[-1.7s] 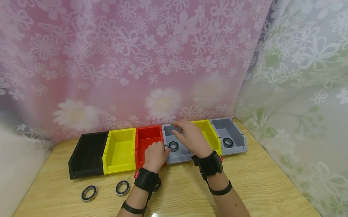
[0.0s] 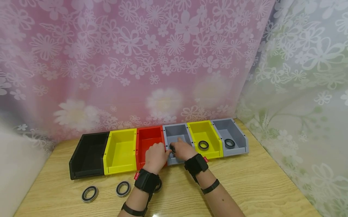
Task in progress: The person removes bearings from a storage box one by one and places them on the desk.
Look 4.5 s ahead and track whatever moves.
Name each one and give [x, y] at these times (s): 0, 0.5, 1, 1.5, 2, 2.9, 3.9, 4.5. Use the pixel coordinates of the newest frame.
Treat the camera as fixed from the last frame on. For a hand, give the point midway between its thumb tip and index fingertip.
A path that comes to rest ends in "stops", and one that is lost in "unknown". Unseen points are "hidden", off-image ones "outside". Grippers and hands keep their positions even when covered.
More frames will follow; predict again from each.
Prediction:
black and silver ball bearing: [172, 147] [174, 148] [174, 148] [174, 149] [176, 148] [176, 154] [180, 182] [180, 183]
right hand: [174, 152] [176, 151] [176, 152] [176, 151] [178, 150] [176, 156] [183, 183] [183, 183]

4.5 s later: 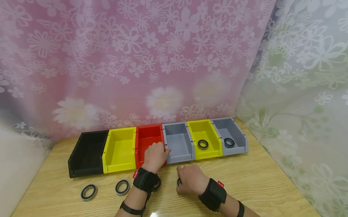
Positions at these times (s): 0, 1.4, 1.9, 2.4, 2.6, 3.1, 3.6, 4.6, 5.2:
left hand: [170, 153] [170, 153] [170, 153] [169, 153] [169, 152] [172, 140] [187, 136] [198, 144] [198, 146]
right hand: [182, 183] [181, 140] [183, 136] [191, 130] [198, 128] [202, 128] [203, 128] [201, 129] [200, 131]

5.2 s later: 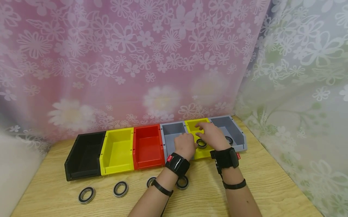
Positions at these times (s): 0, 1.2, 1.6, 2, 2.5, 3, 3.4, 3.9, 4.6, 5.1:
right hand: [198, 131] [198, 140] [200, 142] [200, 143] [201, 145] [201, 145] [200, 144] [203, 140] [201, 141] [200, 145]

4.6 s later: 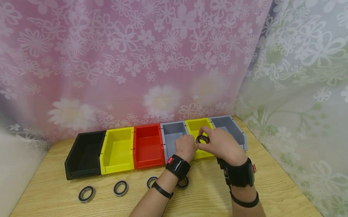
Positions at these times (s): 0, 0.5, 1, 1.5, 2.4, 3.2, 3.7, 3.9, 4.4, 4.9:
black and silver ball bearing: [203, 140] [203, 144] [202, 157] [205, 170] [203, 173] [202, 173] [201, 174] [204, 175] stops
right hand: [201, 141] [200, 145] [199, 158] [207, 171] [205, 174] [203, 174] [203, 173] [202, 171] [203, 154] [193, 135]

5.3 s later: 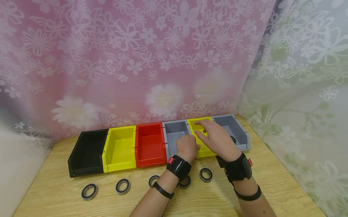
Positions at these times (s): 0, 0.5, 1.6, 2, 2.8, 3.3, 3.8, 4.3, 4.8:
left hand: [198, 146] [199, 147] [215, 137] [226, 145] stops
right hand: [197, 129] [210, 120] [228, 118] [227, 119] [226, 120] [226, 123] [226, 132] [228, 136] [228, 139]

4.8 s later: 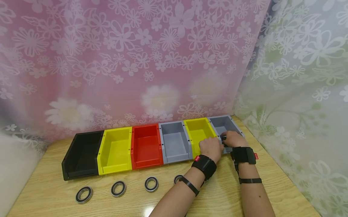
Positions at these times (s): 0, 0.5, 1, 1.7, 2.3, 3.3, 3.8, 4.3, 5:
black and silver ball bearing: [223, 139] [224, 139] [224, 139] [224, 136] [227, 129] [231, 127] [237, 132] [240, 155] [231, 166]
right hand: [224, 139] [225, 142] [225, 142] [225, 137] [226, 130] [226, 128] [230, 132] [236, 156] [231, 169]

